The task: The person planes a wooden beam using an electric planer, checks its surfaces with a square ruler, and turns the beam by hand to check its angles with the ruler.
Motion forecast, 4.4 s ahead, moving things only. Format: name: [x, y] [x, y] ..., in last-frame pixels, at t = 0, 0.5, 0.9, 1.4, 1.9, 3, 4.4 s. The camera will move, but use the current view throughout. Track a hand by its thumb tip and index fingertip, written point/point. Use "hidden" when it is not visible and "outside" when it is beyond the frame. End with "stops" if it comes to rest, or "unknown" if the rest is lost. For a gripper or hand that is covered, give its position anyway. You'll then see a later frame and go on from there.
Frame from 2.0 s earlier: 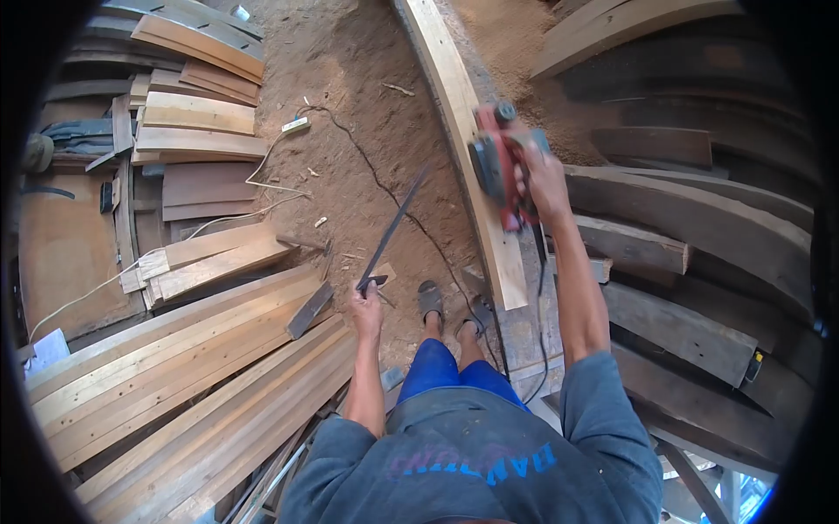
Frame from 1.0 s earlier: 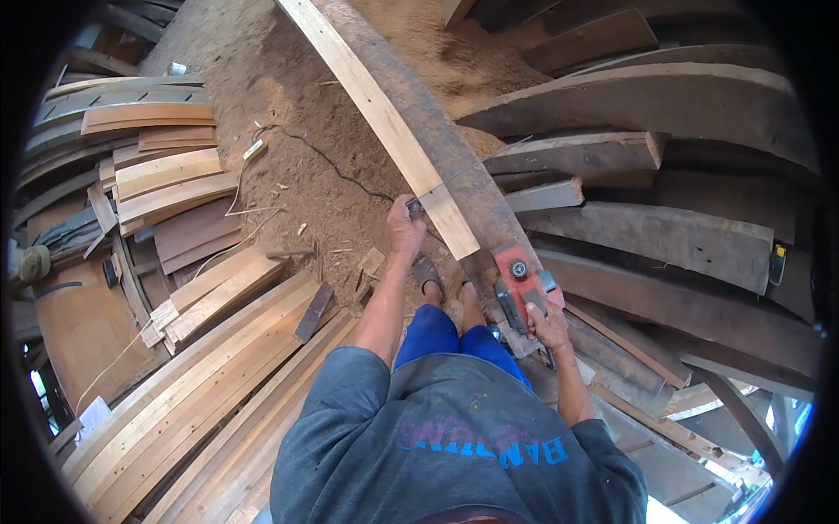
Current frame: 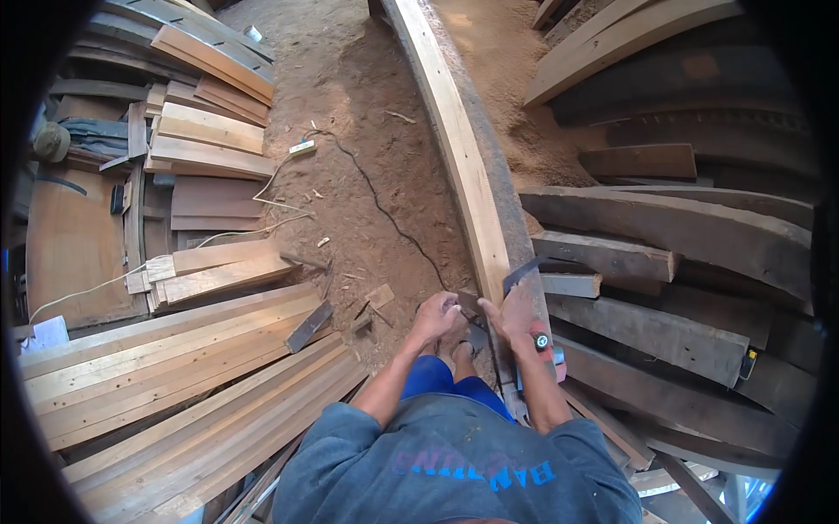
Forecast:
metal square ruler: [519, 272] [515, 277] [534, 245] [489, 268] [483, 262] [490, 265] [758, 319]
long pale wooden beam: [459, 144] [449, 172] [430, 196] [432, 209] [431, 211] [423, 146] outside
left hand: [457, 308]/[455, 298] [467, 292]/[470, 280] [435, 292]/[424, 276] [428, 296]/[414, 275] [429, 296]/[417, 274] [437, 291]/[425, 287] unknown
right hand: [491, 297]/[516, 283] [482, 308]/[494, 291] [555, 281]/[555, 274] [538, 273]/[532, 280] [530, 262]/[524, 270] [461, 309]/[472, 308] [679, 433]/[619, 352]

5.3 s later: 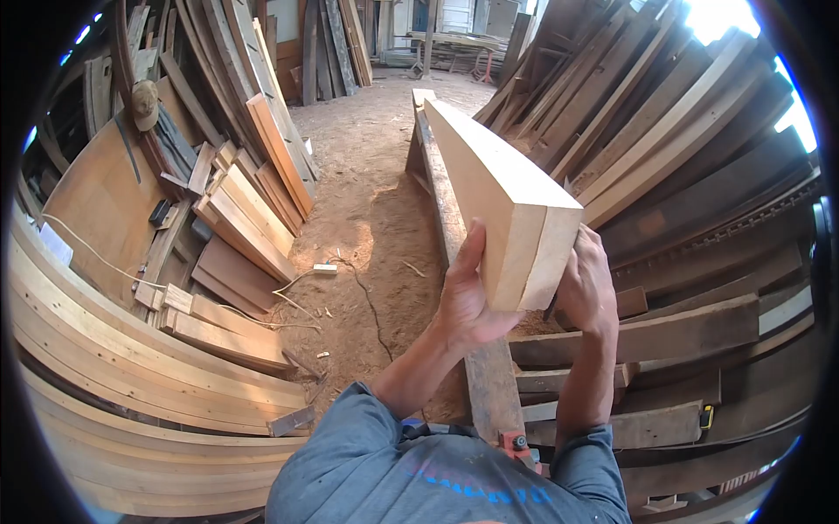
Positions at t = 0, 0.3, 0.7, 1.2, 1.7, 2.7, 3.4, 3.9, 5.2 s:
metal square ruler: [553, 309] [522, 285] [489, 260] [457, 237] [481, 138] [543, 172] [510, 140] [495, 133] [482, 136]
long pale wooden beam: [488, 177] [500, 184] [523, 173] [514, 146] [496, 159] [503, 159] [502, 164] [502, 163] [480, 162]
left hand: [461, 221]/[525, 210] [476, 238]/[543, 233] [492, 217]/[544, 209] [438, 248]/[431, 238] [401, 182]/[399, 173] [475, 184]/[473, 183] [456, 149]/[459, 150] [449, 143]/[450, 142] [444, 143]/[443, 144]
right hand: [560, 231]/[548, 237] [557, 240]/[564, 272] [517, 259]/[614, 196] [517, 210]/[595, 162] [486, 228]/[574, 179] [480, 255]/[562, 205] [487, 261]/[568, 212] [488, 266]/[564, 217] [485, 299]/[560, 250]

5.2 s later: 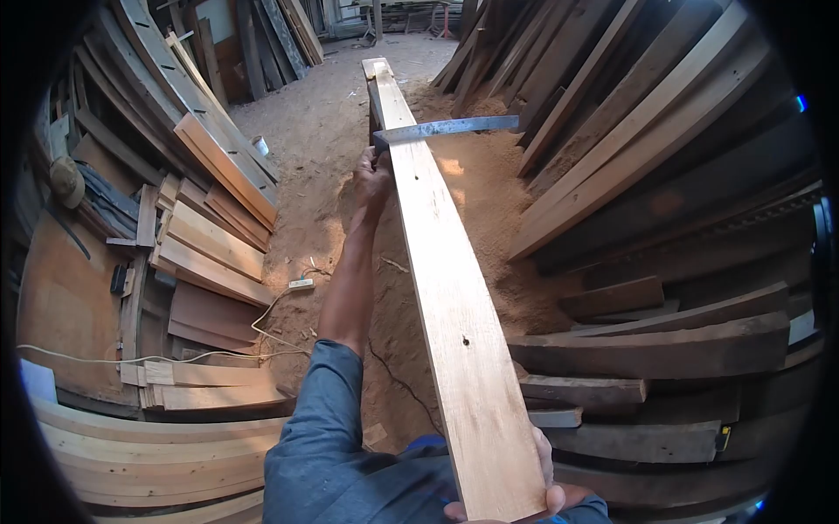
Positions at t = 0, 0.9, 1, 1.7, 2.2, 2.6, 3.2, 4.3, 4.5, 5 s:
red electric planer: [525, 484] [525, 484] [525, 484] [525, 484] [525, 484] [525, 484] [525, 484] [537, 483] [536, 460] [505, 427]
metal square ruler: [442, 127] [444, 127] [443, 126] [308, 229] [307, 305] [324, 319] [419, 361] [480, 338] [403, 364] [399, 430]
long pale wooden beam: [433, 236] [438, 235] [437, 235] [517, 245] [506, 227] [481, 297] [471, 323] [474, 332] stops
left hand: [388, 149]/[388, 149] [391, 148]/[388, 149] [391, 148]/[389, 149] [288, 287]/[291, 291] [289, 355]/[291, 359] [302, 368]/[304, 371] [381, 397]/[379, 398] [445, 370]/[446, 366] [394, 409]/[392, 403] [379, 449]/[379, 449]
right hand: [456, 493]/[576, 461] [460, 497]/[584, 452] [461, 498]/[585, 454] outside/[726, 411] [539, 520]/[737, 433] [506, 475]/[568, 441] [486, 441]/[510, 425] [534, 497]/[538, 488] [542, 474]/[535, 467] [509, 446]/[506, 448]

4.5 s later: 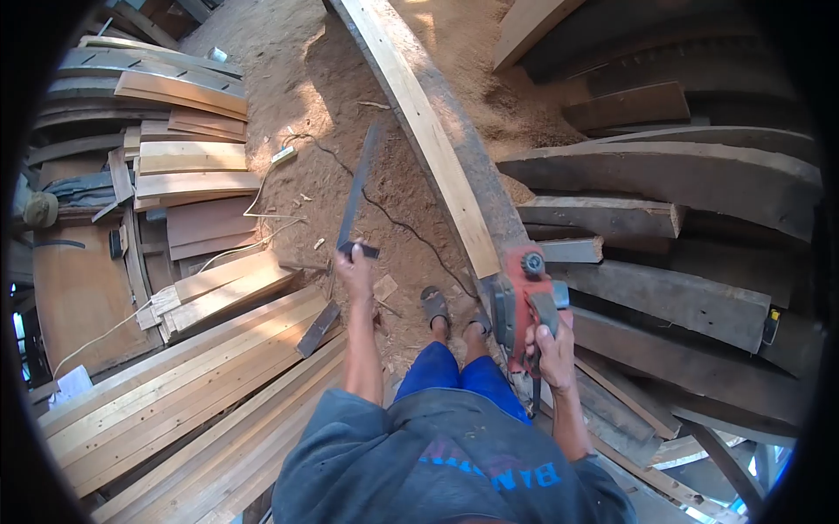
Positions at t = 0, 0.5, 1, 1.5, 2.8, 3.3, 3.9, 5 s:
red electric planer: [527, 301] [485, 253] [433, 142] [523, 223] [540, 330] [540, 333] [546, 320] [546, 320]
metal square ruler: [357, 190] [381, 274] [375, 270] [390, 161] [469, 137] [465, 165] [415, 58] [400, 61]
long pale wooden beam: [430, 138] [430, 138] [430, 138] [430, 138] [430, 138] [430, 138] [388, 59] [359, 27]
left hand: [356, 246]/[353, 240] [361, 301]/[361, 301] [356, 299]/[357, 299] [361, 215]/[356, 211] [425, 172]/[427, 167] [428, 207]/[426, 205] [372, 91]/[372, 91] [374, 101]/[373, 99]
right hand: [538, 325]/[532, 313] [493, 280]/[493, 284] [431, 122]/[431, 140] [541, 222]/[531, 227] [547, 342]/[544, 353] [552, 327]/[563, 321] [445, 215]/[476, 190] [446, 215]/[475, 190]

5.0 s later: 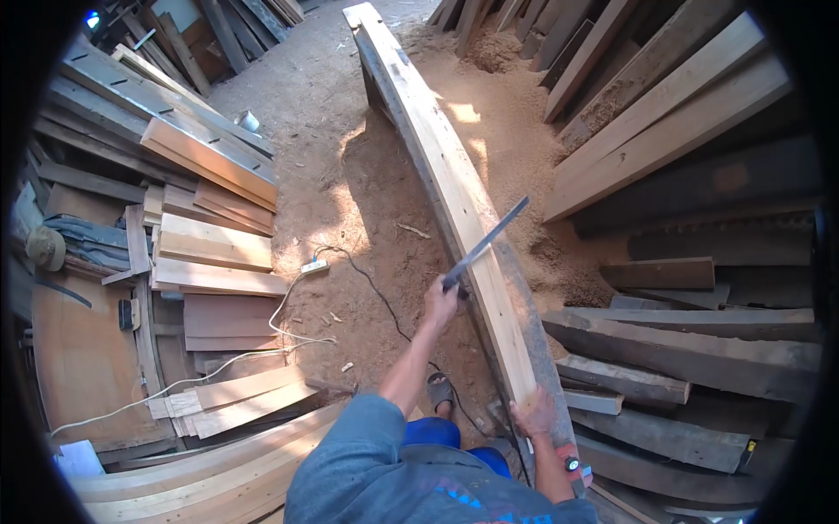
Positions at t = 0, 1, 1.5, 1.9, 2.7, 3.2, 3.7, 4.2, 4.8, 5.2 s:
metal square ruler: [484, 242] [454, 442] hidden hidden [370, 421] [321, 412] [318, 409] [322, 407] [319, 415] [311, 355]
long pale wooden beam: [455, 203] [516, 383] [443, 406] [398, 354] [384, 343] [335, 326] [340, 299] [359, 249] [363, 165] [361, 121]
left hand: [454, 285]/[452, 281] [461, 441]/[460, 449] [459, 451]/[455, 453] [435, 441]/[416, 432] [417, 463]/[394, 451] [357, 452]/[337, 440] [356, 449]/[336, 437] [354, 450]/[335, 437] [356, 445]/[334, 440] [357, 324]/[334, 320]
right hand: [512, 407]/[538, 385] [523, 442]/[548, 422] [503, 461]/[502, 443] [446, 459]/[451, 452] [418, 431]/[405, 439] [521, 406]/[539, 391] [510, 415]/[542, 404] [426, 361]/[431, 366] [393, 264]/[375, 273] [388, 270]/[374, 276]

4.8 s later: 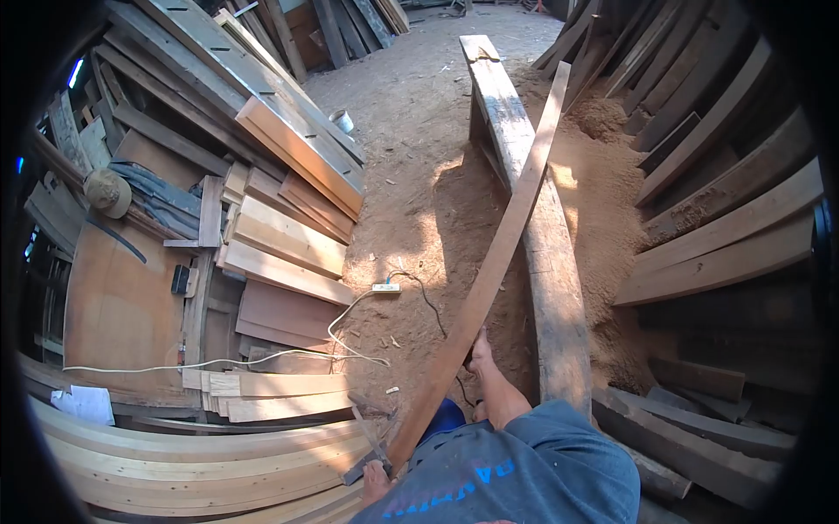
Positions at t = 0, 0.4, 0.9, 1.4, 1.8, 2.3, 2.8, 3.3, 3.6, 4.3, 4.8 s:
metal square ruler: [370, 439] [383, 387] [403, 310] [385, 291] hidden hidden hidden hidden hidden hidden hidden
long pale wooden beam: [503, 249] [512, 216] [501, 206] [495, 197] [502, 182] [506, 163] [499, 159] [510, 156] [534, 140] [603, 122] [667, 152]
left hand: [398, 473]/[377, 464] [443, 376]/[418, 365] [418, 322]/[403, 308] [398, 292]/[391, 299] [396, 287]/[393, 299] [415, 247]/[408, 263] [416, 242]/[424, 264] [424, 249]/[431, 266] [439, 235]/[444, 252] [475, 215]/[477, 230] [501, 204]/[502, 216]
right hand: [482, 324]/[461, 327] [474, 326]/[457, 327] [448, 315]/[438, 321] [491, 244]/[489, 258] [484, 205]/[482, 218] [466, 191]/[475, 207] [498, 181]/[483, 189] [505, 173]/[489, 174] [519, 160]/[501, 158] [605, 121]/[577, 110] [644, 141]/[624, 125]

